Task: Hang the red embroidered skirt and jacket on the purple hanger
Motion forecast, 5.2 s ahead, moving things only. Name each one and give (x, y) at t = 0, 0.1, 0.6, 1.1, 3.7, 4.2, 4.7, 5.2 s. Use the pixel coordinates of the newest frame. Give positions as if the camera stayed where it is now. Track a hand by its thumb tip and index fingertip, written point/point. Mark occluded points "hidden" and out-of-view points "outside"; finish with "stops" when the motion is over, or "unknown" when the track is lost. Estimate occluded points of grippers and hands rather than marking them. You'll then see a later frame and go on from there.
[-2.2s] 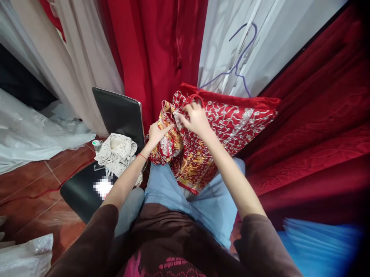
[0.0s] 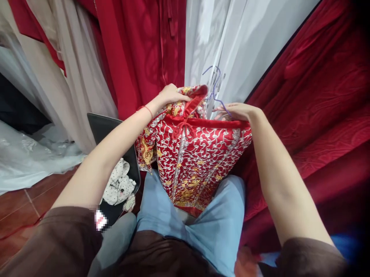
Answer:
red and gold embroidered jacket: (157, 127) (158, 124) (158, 128) (163, 122) (156, 122) (171, 137) (169, 140) (177, 143)
red embroidered skirt: (197, 162) (198, 161) (197, 160) (199, 162) (195, 163) (200, 165) (203, 166) (206, 168)
purple hanger: (214, 94) (215, 94) (210, 95) (211, 96) (210, 96) (211, 97) (214, 92) (217, 87)
left hand: (188, 101)/(179, 97) (194, 101)/(185, 97) (173, 108)/(171, 102) (170, 107)/(167, 109) (146, 105)/(139, 107) (186, 103)/(177, 99) (173, 105)/(173, 107) (229, 107)/(230, 99)
right hand: (219, 107)/(215, 115) (217, 108)/(215, 115) (212, 111)/(217, 115) (218, 107)/(220, 115) (218, 117)/(218, 121) (221, 116)/(219, 121) unknown

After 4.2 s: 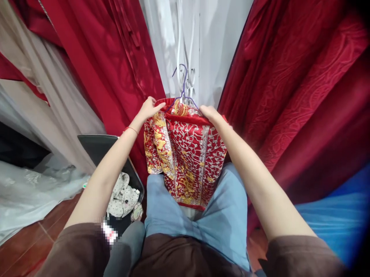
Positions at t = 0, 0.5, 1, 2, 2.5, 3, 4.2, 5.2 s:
red and gold embroidered jacket: (158, 140) (158, 143) (163, 144) (169, 148) (167, 138) (164, 136) (165, 137) (168, 134)
red embroidered skirt: (192, 160) (193, 160) (194, 160) (182, 164) (182, 168) (181, 170) (180, 173) (185, 175)
purple hanger: (183, 94) (183, 89) (183, 84) (180, 91) stops
left hand: (164, 105)/(155, 103) (152, 110)/(154, 112) (200, 99)/(200, 93) (197, 107)/(194, 108) (198, 107)/(194, 108) (199, 107)/(195, 109) (199, 115)/(195, 112) (203, 103)/(204, 107)

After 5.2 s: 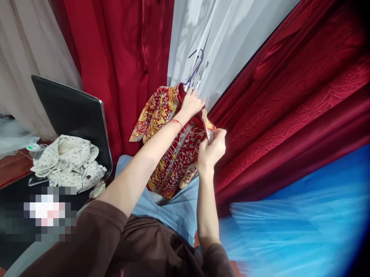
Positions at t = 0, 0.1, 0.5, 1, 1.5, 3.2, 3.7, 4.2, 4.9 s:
red and gold embroidered jacket: (162, 115) (173, 134) (173, 135) (176, 133) (173, 125) (173, 126) (172, 128) (172, 130) (172, 132)
red embroidered skirt: (178, 160) (167, 168) (166, 172) (163, 177) stops
left hand: (206, 98)/(204, 102) (206, 98)/(203, 103) (207, 99)/(202, 104) (184, 100)/(176, 84) (165, 106)/(162, 95) (155, 135)/(151, 139) (161, 146)/(158, 147) (167, 138)/(162, 141) (150, 85)/(150, 92)
right hand: (206, 138)/(206, 130) (193, 134)/(191, 127) (184, 134)/(181, 131) (184, 136)/(184, 132) (208, 127)/(206, 127) unknown

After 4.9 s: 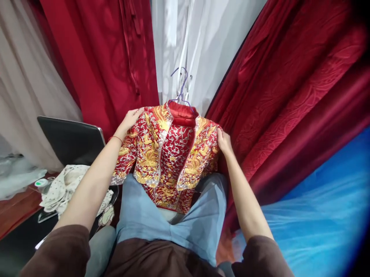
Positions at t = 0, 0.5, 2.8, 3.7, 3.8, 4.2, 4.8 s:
red and gold embroidered jacket: (171, 146) (171, 149) (172, 136) (171, 138) stops
left hand: (143, 109)/(144, 114) (137, 114)/(134, 123) (158, 183)/(159, 183) (166, 187)/(162, 190) (166, 188)/(163, 191) (165, 191)/(163, 192) (162, 191)/(161, 189)
right hand: (219, 128)/(213, 134) (209, 139)/(213, 140) unknown

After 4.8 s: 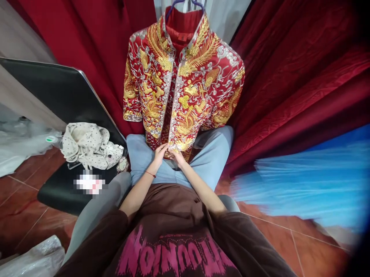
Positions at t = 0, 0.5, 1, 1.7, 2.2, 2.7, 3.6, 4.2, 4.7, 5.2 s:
left hand: (169, 145)/(168, 144) (158, 133)/(159, 135) (168, 149)/(167, 149) (168, 146)/(166, 148) (169, 146)/(167, 143) (175, 151)/(174, 149) (165, 143)/(161, 152) (169, 146)/(165, 153) (166, 144)/(166, 144) (162, 144)/(164, 143)
right hand: (167, 150)/(169, 150) (171, 147)/(175, 147) (172, 145)/(178, 149) (168, 146)/(173, 152) (170, 147)/(175, 152) (177, 142)/(182, 150) (167, 147)/(173, 152) (170, 146)/(175, 151) (169, 145)/(174, 149) (166, 146)/(168, 145)

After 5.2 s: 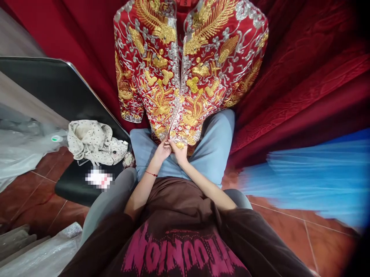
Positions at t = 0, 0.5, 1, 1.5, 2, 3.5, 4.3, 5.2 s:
red and gold embroidered jacket: (182, 69) (183, 66) (183, 67) (180, 72) (182, 73) (181, 71) (177, 82) (177, 78)
left hand: (166, 138)/(167, 137) (169, 137)/(169, 138) (175, 138)/(173, 136) (172, 140)/(171, 139) (176, 141)/(176, 139) (179, 103)/(174, 102) (184, 99)/(182, 96) (152, 29)/(143, 18)
right hand: (169, 141)/(172, 140) (172, 139)/(173, 139) (177, 135)/(179, 137) (168, 147)/(176, 152) (177, 140)/(179, 145) (176, 86)/(177, 94) (184, 23)/(178, 27) (224, 4)/(237, 3)

